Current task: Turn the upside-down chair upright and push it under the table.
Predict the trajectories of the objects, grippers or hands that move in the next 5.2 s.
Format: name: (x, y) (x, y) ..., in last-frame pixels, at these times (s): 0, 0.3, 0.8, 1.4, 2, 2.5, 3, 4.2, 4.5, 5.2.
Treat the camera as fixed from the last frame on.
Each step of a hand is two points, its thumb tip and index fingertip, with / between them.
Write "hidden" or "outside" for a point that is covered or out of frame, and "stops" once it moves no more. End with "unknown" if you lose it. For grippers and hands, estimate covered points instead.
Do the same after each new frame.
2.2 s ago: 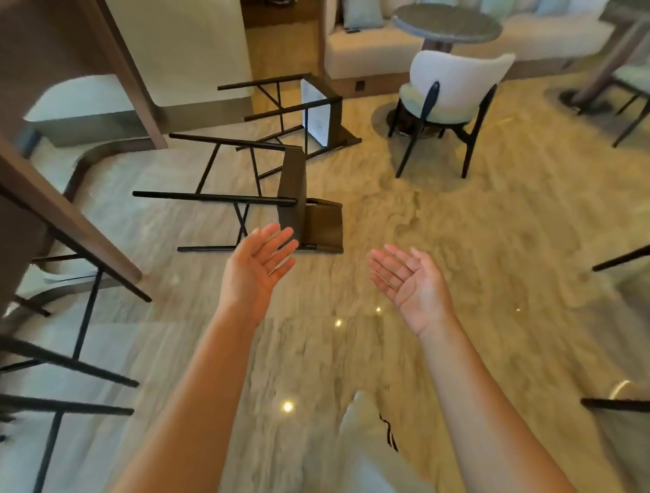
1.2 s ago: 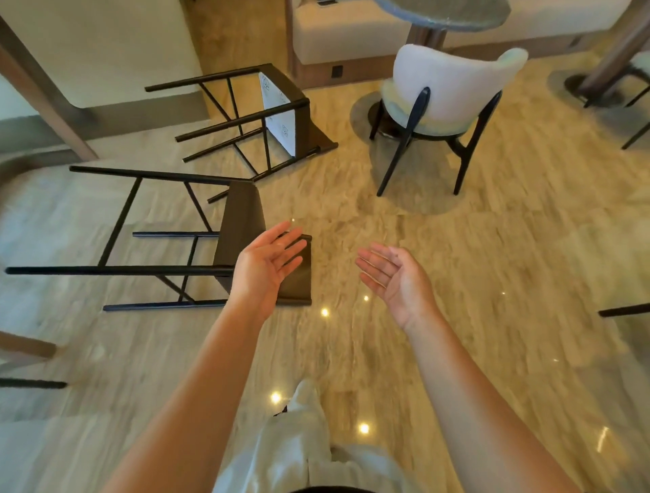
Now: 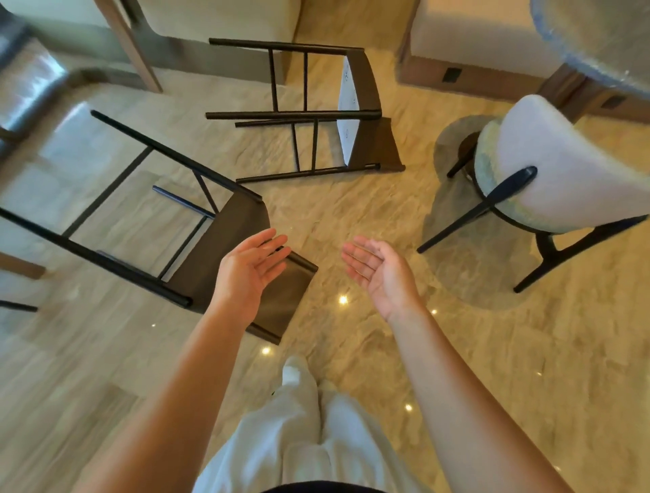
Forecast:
brown bar chair with black legs: (208, 249) (208, 249) (208, 249) (208, 249) (208, 249) (208, 249) (230, 269) (227, 264) (222, 259) (171, 212)
left hand: (264, 254)/(274, 230) (264, 221)/(272, 203) (280, 178)/(289, 178) (288, 226)/(286, 226) (277, 278)/(275, 274) (285, 291)/(281, 285) (297, 308)/(284, 292) (286, 314)/(279, 297) (279, 316)/(275, 296) (254, 302)/(252, 277)
right hand: (370, 242)/(352, 237) (352, 214)/(337, 211) (363, 177)/(346, 178) (326, 215)/(316, 218) (301, 259)/(295, 263) (296, 274)/(291, 277) (300, 289)/(298, 293) (301, 289)/(298, 287) (297, 279)/(295, 282) (293, 236)/(281, 244)

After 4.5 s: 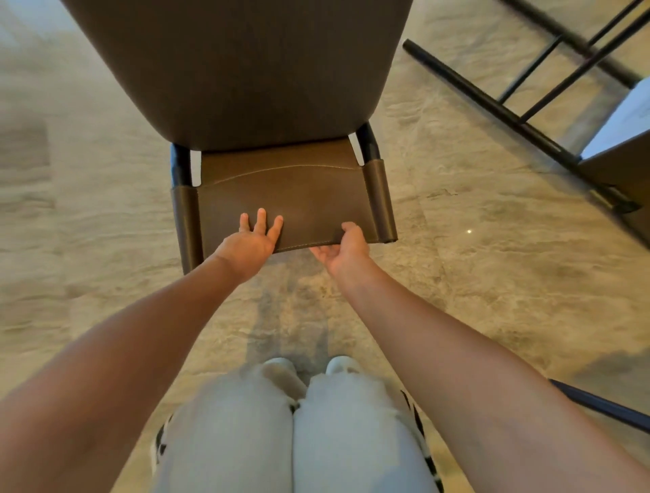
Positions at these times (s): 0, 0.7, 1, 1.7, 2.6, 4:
brown bar chair with black legs: (259, 61) outside outside outside outside outside
left hand: (254, 247)/(280, 212) outside unknown
right hand: (337, 223)/(331, 226) outside unknown

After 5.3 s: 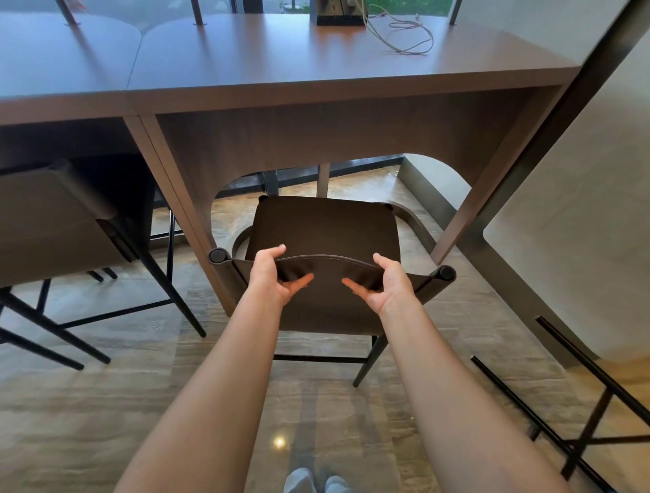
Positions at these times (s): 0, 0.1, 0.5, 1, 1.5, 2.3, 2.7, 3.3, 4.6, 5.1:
brown bar chair with black legs: (325, 259) (325, 259) (324, 254) (325, 238) (321, 230) (327, 218) (325, 208) (305, 193) (296, 194) (296, 193)
left hand: (292, 250)/(291, 258) (293, 265)/(294, 260) (293, 244)/(294, 239) (298, 187)/(298, 191) (293, 154)/(295, 158) (297, 134)/(297, 136) (296, 118)/(295, 112) (273, 109)/(272, 99) (267, 134)/(266, 127) (274, 156)/(270, 147)
right hand: (363, 259)/(370, 263) (361, 269)/(364, 263) (363, 248)/(367, 242) (363, 193)/(365, 193) (367, 161)/(364, 165) (363, 142)/(365, 139) (355, 127)/(354, 123) (333, 105)/(333, 100) (324, 130)/(324, 123) (330, 150)/(328, 141)

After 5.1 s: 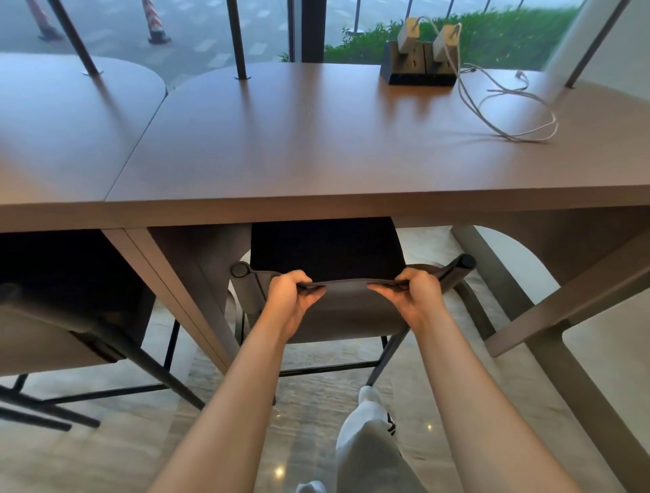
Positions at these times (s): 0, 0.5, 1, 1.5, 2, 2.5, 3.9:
left hand: (309, 284)/(305, 279) (318, 282)/(316, 275) (317, 264)/(322, 264) (334, 289)/(348, 288) (457, 352)/(472, 345) outside unknown
right hand: (391, 281)/(390, 266) (398, 282)/(394, 270) (399, 280)/(394, 273) (443, 295)/(420, 291) (624, 442)/(592, 418) outside unknown

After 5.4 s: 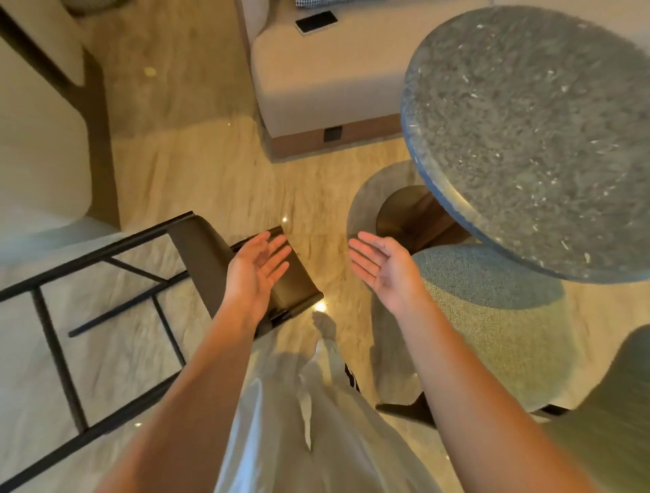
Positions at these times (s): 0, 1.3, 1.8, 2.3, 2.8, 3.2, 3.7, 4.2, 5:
brown bar chair with black legs: (203, 269) (203, 269) (203, 269) (231, 285) (228, 283) (217, 288) (158, 300) outside outside
left hand: (264, 243)/(269, 233) (298, 262)/(301, 258) (295, 266)/(299, 262) (292, 268)/(295, 262) (292, 270)/(293, 261) (288, 267)/(288, 259) (260, 264)/(256, 255) (176, 274)/(159, 264) outside
right hand: (373, 240)/(358, 236) (321, 259)/(317, 261) (307, 261)/(305, 266) (305, 265)/(303, 268) (307, 259)/(298, 264) (305, 259)/(294, 263) (278, 254)/(263, 262) (163, 267)/(163, 273) outside

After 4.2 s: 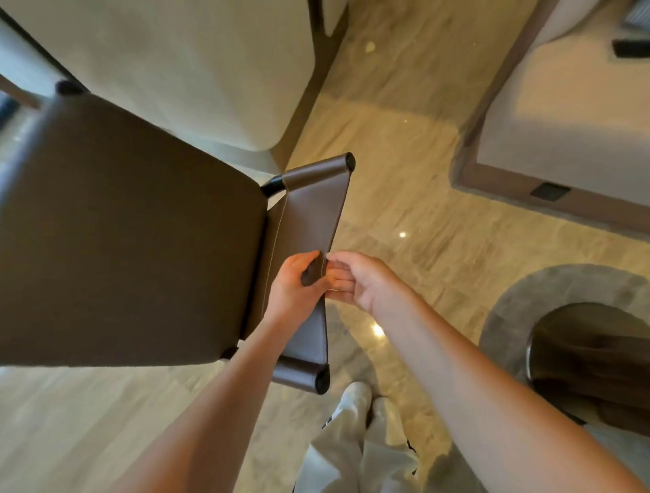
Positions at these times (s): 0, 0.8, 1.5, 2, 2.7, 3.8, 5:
brown bar chair with black legs: (142, 244) (29, 227) outside outside outside outside outside
left hand: (332, 275)/(320, 251) (65, 204)/(75, 199) outside outside outside outside outside
right hand: (324, 259)/(321, 265) (68, 201)/(75, 200) outside outside outside outside outside

